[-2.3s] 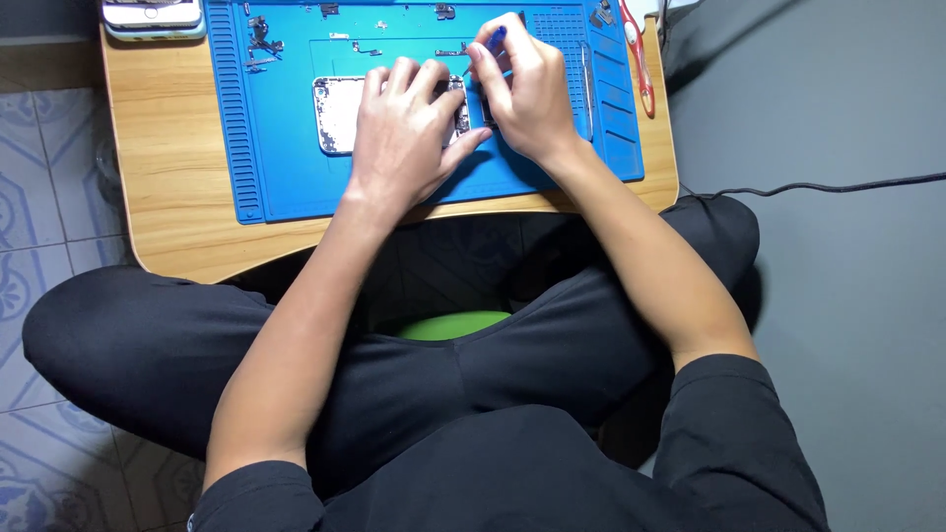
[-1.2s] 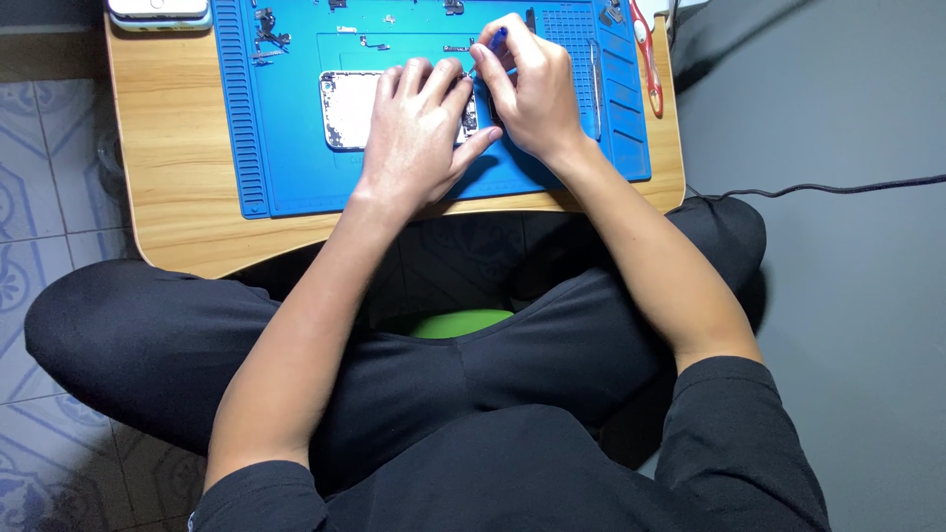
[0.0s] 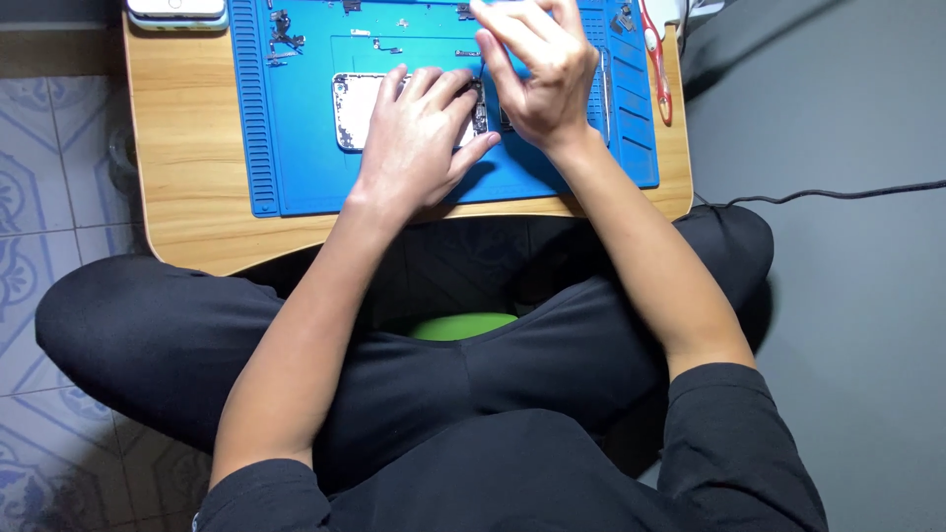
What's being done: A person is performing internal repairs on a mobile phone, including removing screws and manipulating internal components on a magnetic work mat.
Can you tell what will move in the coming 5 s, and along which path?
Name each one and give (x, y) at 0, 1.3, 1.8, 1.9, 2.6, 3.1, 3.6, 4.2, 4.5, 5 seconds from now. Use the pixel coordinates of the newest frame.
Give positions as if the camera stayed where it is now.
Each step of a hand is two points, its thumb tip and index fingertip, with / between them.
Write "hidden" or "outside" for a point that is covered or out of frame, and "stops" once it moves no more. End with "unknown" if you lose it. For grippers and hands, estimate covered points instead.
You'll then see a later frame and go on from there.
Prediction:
blue precision screwdriver: (486, 40) (481, 45) (478, 40) (484, 41) (486, 130) (486, 129) (535, 98) (536, 94) (541, 94) (534, 97)
left hand: (496, 132)/(468, 91) (477, 123)/(456, 102) (476, 122)/(455, 102) (475, 121)/(455, 102) (428, 74)/(431, 63) (422, 77)/(423, 70) (481, 127)/(483, 109) (481, 119)/(483, 105) stops
right hand: (475, 33)/(467, 10) (470, 29)/(473, 16) (470, 43)/(471, 7) (478, 42)/(487, 1) (476, 127)/(477, 126) (478, 123)/(480, 123) (551, 93)/(534, 85) (552, 91)/(536, 85) (559, 92)/(543, 84) (547, 96)/(534, 88)

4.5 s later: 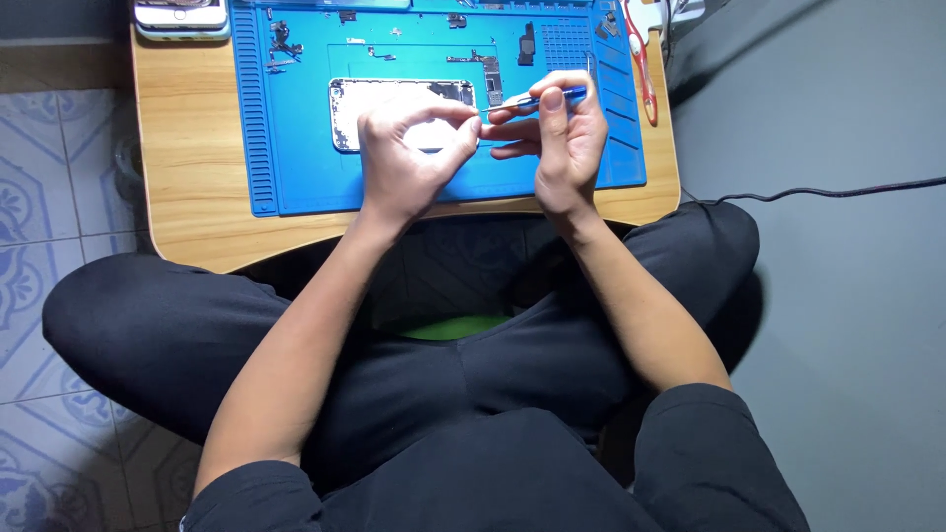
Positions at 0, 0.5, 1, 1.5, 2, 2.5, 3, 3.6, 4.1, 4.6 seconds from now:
blue precision screwdriver: (535, 100) (528, 103) (527, 102) (529, 81) (479, 67) (477, 67) (468, 57) (457, 56) (458, 58) (459, 64)
left hand: (473, 127)/(472, 112) (472, 127)/(473, 113) (472, 127)/(472, 114) (465, 130)/(454, 100) (475, 131)/(440, 103) (480, 131)/(441, 100) (481, 133)/(444, 98) (478, 134)/(444, 100) (476, 134)/(444, 101) (469, 140)/(443, 117)
right hand: (552, 98)/(537, 91) (540, 102)/(528, 94) (539, 101)/(528, 93) (525, 77)/(520, 74) (470, 64)/(468, 63) (464, 66)/(463, 62) (451, 55)/(458, 27) (441, 46)/(446, 31) (453, 46)/(449, 35) (449, 52)/(454, 50)

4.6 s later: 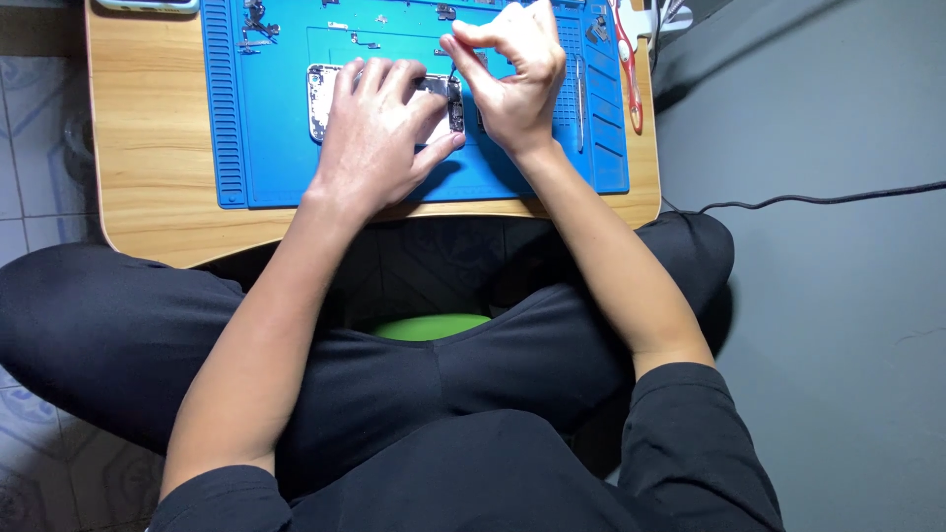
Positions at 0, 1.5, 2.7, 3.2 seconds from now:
blue precision screwdriver: (454, 52) (494, 118) (506, 103) (516, 97)
left hand: (461, 130)/(434, 107) (446, 106)/(430, 93) (431, 118)/(433, 104) (463, 119)/(465, 104)
right hand: (443, 39)/(448, 37) (480, 112)/(486, 117) (510, 95)/(504, 96) (534, 84)/(522, 90)

